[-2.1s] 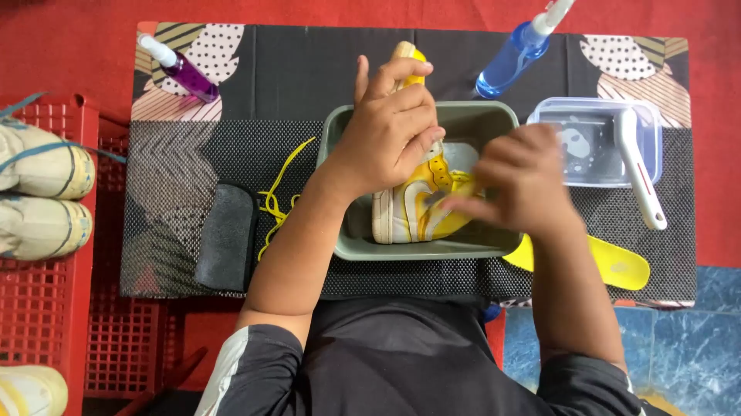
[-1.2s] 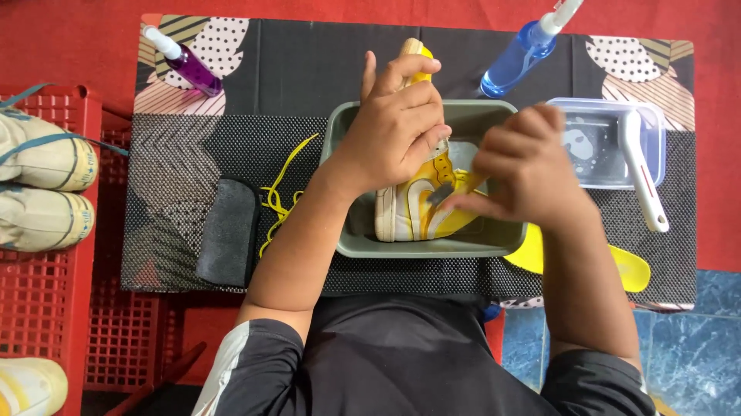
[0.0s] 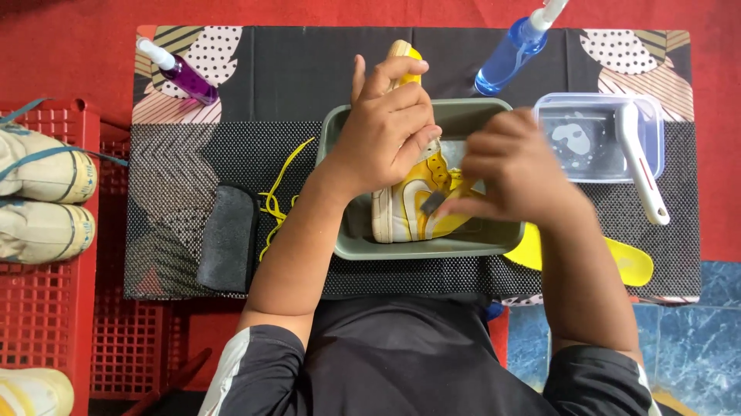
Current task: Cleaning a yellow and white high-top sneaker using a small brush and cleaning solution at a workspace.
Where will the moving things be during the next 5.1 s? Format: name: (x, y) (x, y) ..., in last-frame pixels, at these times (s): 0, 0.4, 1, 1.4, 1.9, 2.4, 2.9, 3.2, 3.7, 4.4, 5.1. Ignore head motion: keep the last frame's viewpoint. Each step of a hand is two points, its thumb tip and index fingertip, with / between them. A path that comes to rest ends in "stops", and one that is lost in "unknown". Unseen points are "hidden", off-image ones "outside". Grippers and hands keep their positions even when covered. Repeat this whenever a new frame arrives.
small yellow brush: (461, 191) (460, 189) (455, 195) (470, 177) (463, 184) (459, 190) (454, 194) (454, 192) (454, 194) (467, 175) (453, 193)
right hand: (434, 215)/(470, 183) (433, 214)/(468, 185) (428, 222)/(460, 187) (443, 205)/(481, 171) (439, 210)/(472, 176) (432, 216)/(469, 180) (427, 221)/(465, 186) (429, 223)/(472, 186) (431, 228)/(470, 190) (440, 209)/(477, 171) (429, 225)/(467, 187)

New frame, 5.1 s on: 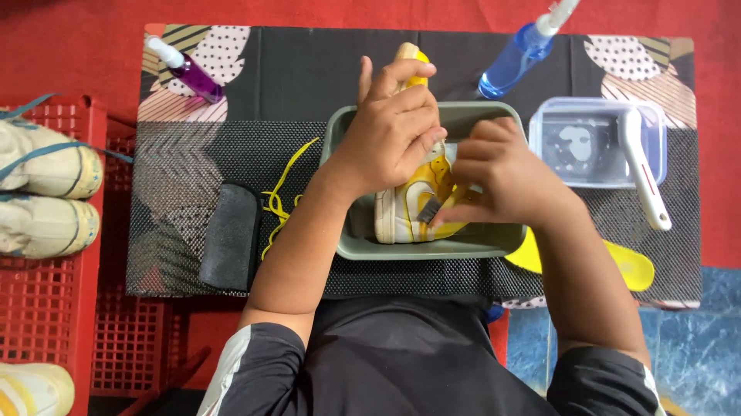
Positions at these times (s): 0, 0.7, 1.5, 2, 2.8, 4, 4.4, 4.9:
small yellow brush: (457, 195) (473, 179) (465, 186) (455, 199) (458, 189) (458, 194) (474, 174) (468, 183)
right hand: (432, 226)/(471, 189) (447, 205)/(487, 171) (443, 217)/(478, 178) (431, 231)/(452, 193) (434, 221)/(471, 186) (437, 225)/(471, 187) (449, 203)/(488, 166) (443, 209)/(481, 177)

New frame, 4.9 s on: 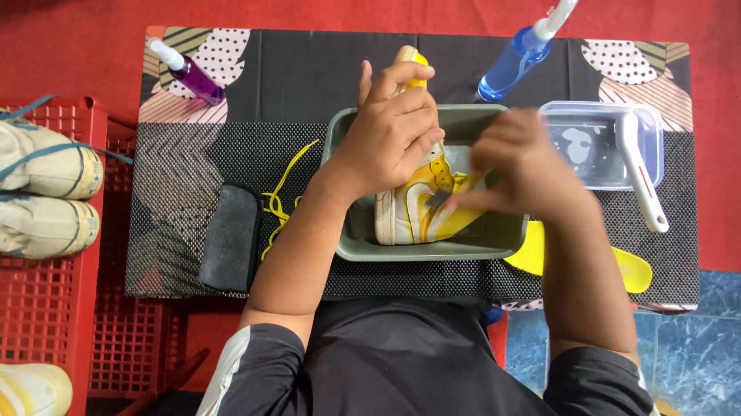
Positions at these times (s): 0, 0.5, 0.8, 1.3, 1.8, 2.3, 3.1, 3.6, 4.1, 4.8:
small yellow brush: (468, 185) (459, 197) (463, 193) (457, 199) (459, 198) (486, 179) (478, 196) (479, 187) (477, 216) (465, 248)
right hand: (443, 211)/(481, 178) (435, 223)/(473, 190) (438, 220)/(477, 189) (435, 223)/(473, 194) (437, 221)/(476, 191) (454, 203)/(501, 171) (448, 210)/(496, 191) (447, 193)/(493, 181) (450, 229)/(484, 212) (471, 264)/(471, 240)

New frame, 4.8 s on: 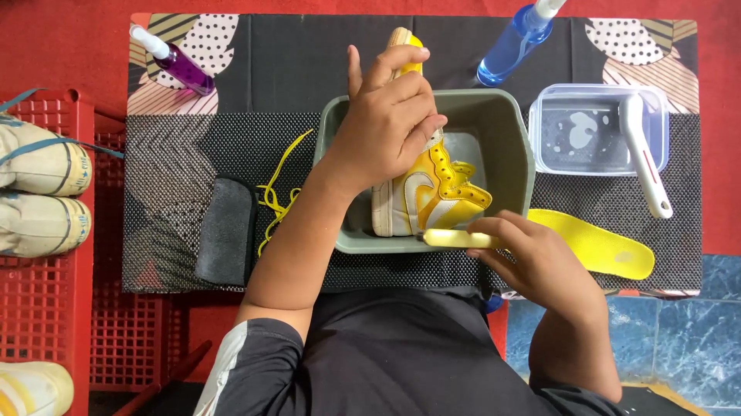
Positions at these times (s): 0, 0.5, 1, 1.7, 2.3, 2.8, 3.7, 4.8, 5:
small yellow brush: (465, 239) (442, 232) (450, 209) (470, 185) (460, 192) (469, 176) (442, 212) (443, 193) (441, 204)
right hand: (472, 255)/(472, 231) (465, 242)/(445, 230) (485, 223)/(461, 212) (501, 198)/(482, 186) (490, 206)/(471, 194) (496, 186)/(483, 176) (462, 216)/(447, 208) (472, 197)/(455, 186) (463, 207)/(452, 203)

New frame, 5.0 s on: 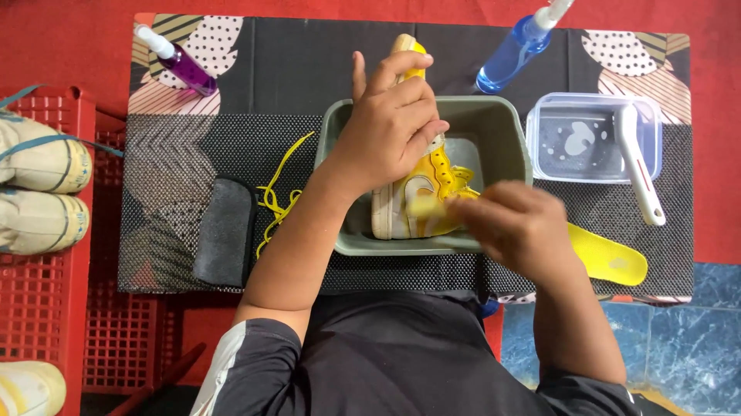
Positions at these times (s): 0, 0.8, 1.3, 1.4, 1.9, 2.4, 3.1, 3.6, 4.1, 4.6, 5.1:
small yellow brush: (440, 207) (442, 204) (441, 206) (449, 193) (471, 197) (556, 170) (562, 169) (577, 155) (552, 161) (550, 172) (558, 170)
right hand: (462, 211)/(451, 207) (466, 209)/(453, 200) (453, 206)/(449, 197) (463, 195)/(460, 189) (486, 203)/(481, 186) (558, 182)/(561, 177) (565, 188)/(568, 175) (577, 180)/(585, 163) (554, 179)/(556, 172) (549, 197)/(554, 179) (558, 193)/(559, 177)

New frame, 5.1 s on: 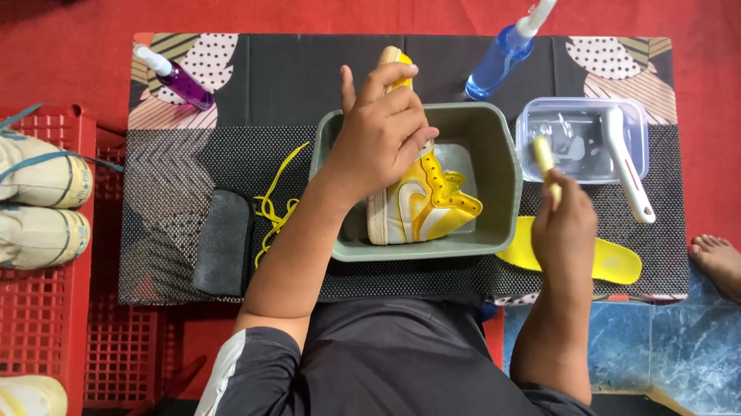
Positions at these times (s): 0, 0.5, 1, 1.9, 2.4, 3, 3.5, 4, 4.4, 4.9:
yellow and white high-top sneaker: (409, 185) (409, 183) (410, 184) (410, 184) (410, 183) (409, 183) (409, 179) (408, 179) (408, 176) (401, 167)
small yellow brush: (549, 171) (583, 152) (548, 177) (546, 172) (554, 172) (544, 173) (548, 174) (551, 173) (577, 168) (444, 183)
left hand: (434, 130)/(417, 138) (434, 129)/(419, 138) (435, 128)/(418, 139) (435, 129)/(418, 139) (434, 129)/(416, 140) (435, 127)/(416, 141) (418, 122)/(423, 139) (415, 127)/(420, 136) (401, 136)/(422, 134) (403, 137)/(427, 134)
right hand: (549, 193)/(550, 178) (582, 184)/(592, 159) (543, 205)/(556, 175) (544, 201)/(553, 172) (555, 197)/(557, 173) (546, 200)/(552, 171) (550, 201)/(556, 171) (553, 201)/(560, 172) (578, 186)/(575, 177) (461, 191)/(470, 184)

